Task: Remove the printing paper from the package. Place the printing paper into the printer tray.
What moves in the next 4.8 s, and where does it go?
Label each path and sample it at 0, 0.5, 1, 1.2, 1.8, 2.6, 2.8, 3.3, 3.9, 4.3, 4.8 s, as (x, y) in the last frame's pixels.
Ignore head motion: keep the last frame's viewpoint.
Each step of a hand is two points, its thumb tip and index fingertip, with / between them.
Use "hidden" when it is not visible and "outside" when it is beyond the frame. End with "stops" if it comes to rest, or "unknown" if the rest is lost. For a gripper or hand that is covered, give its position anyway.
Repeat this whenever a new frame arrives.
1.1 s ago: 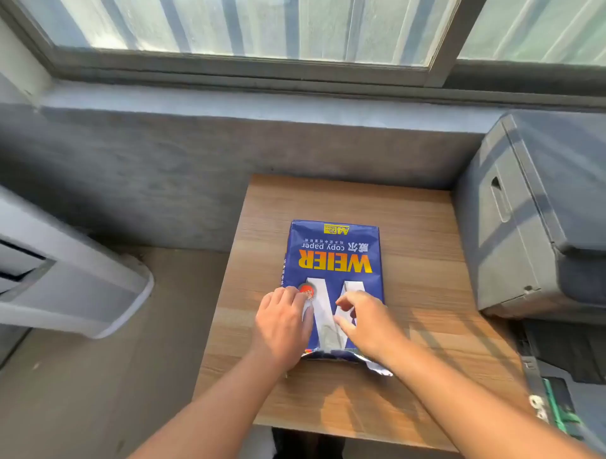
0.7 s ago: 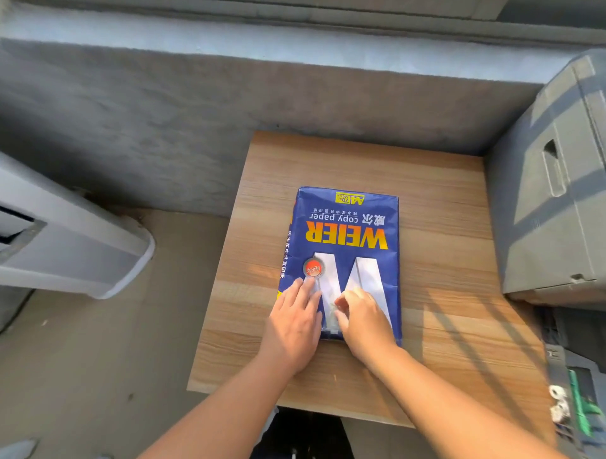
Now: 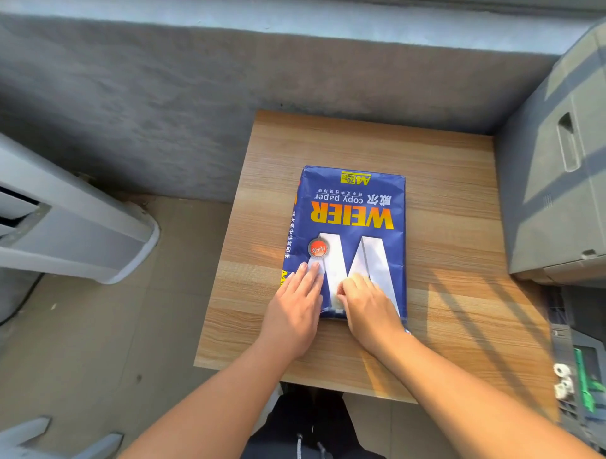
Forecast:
blue copy paper package: (348, 240) (349, 249) (348, 249) (347, 248) (348, 247) (343, 253) stops
stack of white printing paper: hidden hidden hidden hidden hidden (345, 358) (345, 365) (340, 389) outside outside outside
left hand: (317, 298)/(318, 274) (314, 307)/(310, 282) (302, 322)/(296, 292) (297, 324)/(292, 295) (292, 324)/(290, 295) (286, 357)/(292, 330) (288, 340)/(290, 320) (286, 384)/(281, 357) outside outside outside
right hand: (347, 300)/(347, 299) (354, 381)/(344, 382) (398, 333)/(396, 328) (400, 329)/(398, 326) (390, 328)/(390, 329) (399, 350)/(399, 329) (397, 367)/(400, 337) (392, 400)/(398, 366) outside outside outside

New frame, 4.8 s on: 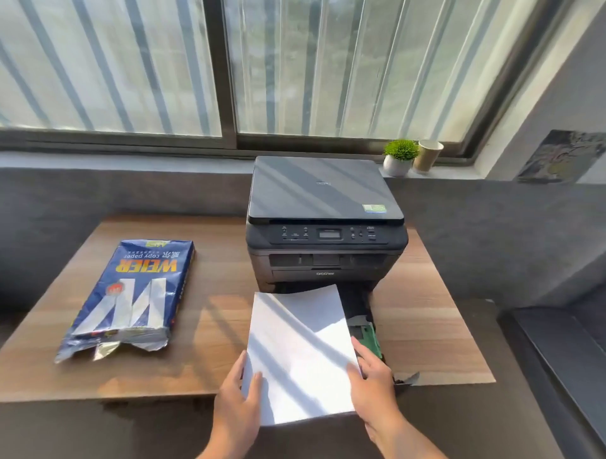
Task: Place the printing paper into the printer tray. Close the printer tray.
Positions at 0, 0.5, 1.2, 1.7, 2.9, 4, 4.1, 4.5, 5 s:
stack of white printing paper: (301, 352) (352, 329) (336, 302) (336, 303) (338, 288) stops
black printer paper tray: (365, 336) (365, 336) (365, 336) (365, 336) (365, 336) (365, 336) (365, 336) (329, 352) (327, 336)
left hand: (261, 374)/(247, 354) (303, 360)/(286, 343) (302, 346)/(285, 331) (301, 353)/(286, 340) (291, 340)/(293, 337) (294, 338)/(290, 327) (297, 339)/(292, 327) (321, 415)/(323, 405) (317, 385)/(319, 368)
right hand: (348, 367)/(348, 342) (382, 359)/(377, 339) (372, 341)/(370, 324) (371, 347)/(368, 332) (371, 328)/(377, 324) (373, 336)/(373, 337) (375, 333)/(374, 334) (367, 386)/(365, 391) (367, 375)/(353, 365)

